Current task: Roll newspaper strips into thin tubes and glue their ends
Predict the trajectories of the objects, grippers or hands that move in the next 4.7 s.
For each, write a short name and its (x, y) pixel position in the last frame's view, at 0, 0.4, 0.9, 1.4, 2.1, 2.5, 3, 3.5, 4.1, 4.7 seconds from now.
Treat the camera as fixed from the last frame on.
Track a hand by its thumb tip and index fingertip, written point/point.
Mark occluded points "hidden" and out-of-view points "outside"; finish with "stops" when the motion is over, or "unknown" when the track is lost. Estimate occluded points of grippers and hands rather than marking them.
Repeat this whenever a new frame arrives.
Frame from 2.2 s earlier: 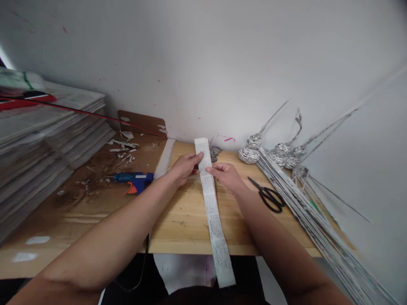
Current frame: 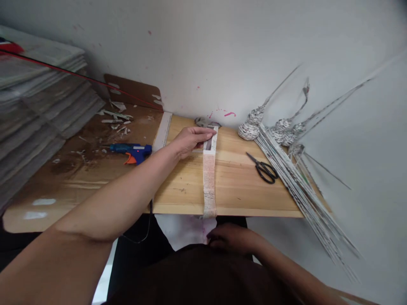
long newspaper strip: (209, 181) (208, 181) (204, 178) (204, 177) (204, 177) (207, 172) (204, 174) (206, 170) (204, 175) (204, 178)
left hand: (213, 135)/(214, 132) (216, 143)/(213, 122) (214, 137)/(212, 138) (210, 134)/(211, 135) (215, 135)/(210, 139) (208, 128)/(206, 133) (208, 129)/(206, 131) (207, 124)/(200, 122) (148, 171)/(148, 154) (145, 161)/(145, 149)
right hand: (214, 248)/(207, 244) (231, 146)/(223, 151) (214, 121)/(210, 132) (208, 122)/(206, 129) (204, 143)/(207, 150) (221, 133)/(215, 138) (217, 133)/(212, 140) (216, 133)/(213, 140) (215, 134)/(211, 139) (213, 134)/(209, 140)

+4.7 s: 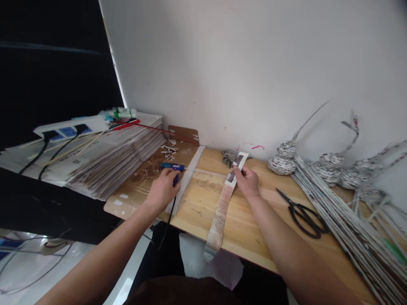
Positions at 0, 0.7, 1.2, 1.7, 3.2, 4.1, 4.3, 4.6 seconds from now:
left hand: (177, 181)/(180, 173) (205, 172)/(208, 174) (229, 160)/(232, 161) (231, 166)/(236, 168) (236, 168)/(234, 172) (239, 173)/(238, 178) (239, 174)/(237, 178) (240, 177)/(238, 180)
right hand: (234, 166)/(232, 171) (229, 172)/(227, 178) (232, 170)/(226, 181) (241, 163)/(237, 167) (234, 169)/(229, 171) (236, 171)/(233, 173) stops

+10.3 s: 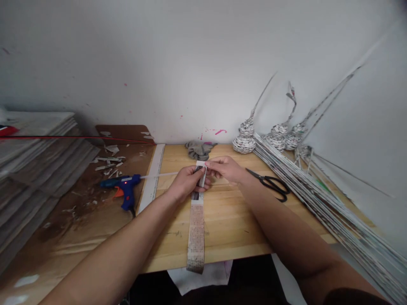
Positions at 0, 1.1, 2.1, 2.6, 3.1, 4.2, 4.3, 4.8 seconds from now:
right hand: (205, 163)/(204, 170) (203, 163)/(205, 169) (206, 165)/(207, 172) (202, 164)/(206, 170) (200, 153)/(200, 147) (207, 164)/(207, 173) stops

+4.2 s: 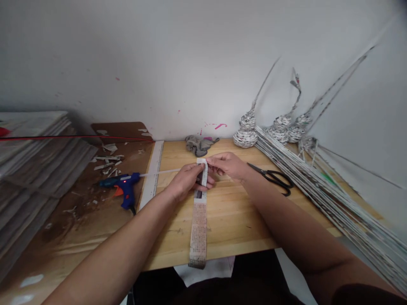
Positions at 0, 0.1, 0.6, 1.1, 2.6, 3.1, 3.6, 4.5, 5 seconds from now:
left hand: (206, 164)/(212, 172) (206, 164)/(212, 172) (206, 164)/(213, 170) (207, 165)/(214, 170) (207, 166)/(214, 172) (206, 165)/(213, 172) (206, 166)/(214, 172) (213, 177)/(216, 175) (214, 167)/(213, 173)

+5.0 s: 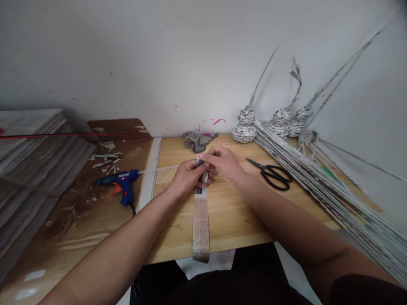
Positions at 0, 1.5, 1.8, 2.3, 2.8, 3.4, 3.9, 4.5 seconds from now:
left hand: (212, 162)/(211, 169) (200, 156)/(200, 157) (201, 157)/(200, 159) (202, 157)/(201, 157) (204, 157)/(202, 158) (205, 160)/(207, 159) (207, 160)/(208, 157) (207, 162)/(209, 156)
right hand: (200, 154)/(210, 159) (203, 156)/(203, 160) (200, 162)/(201, 165) (200, 160)/(206, 166) (200, 160)/(206, 166) (203, 157)/(203, 163) (203, 157)/(206, 165) (203, 158)/(206, 165)

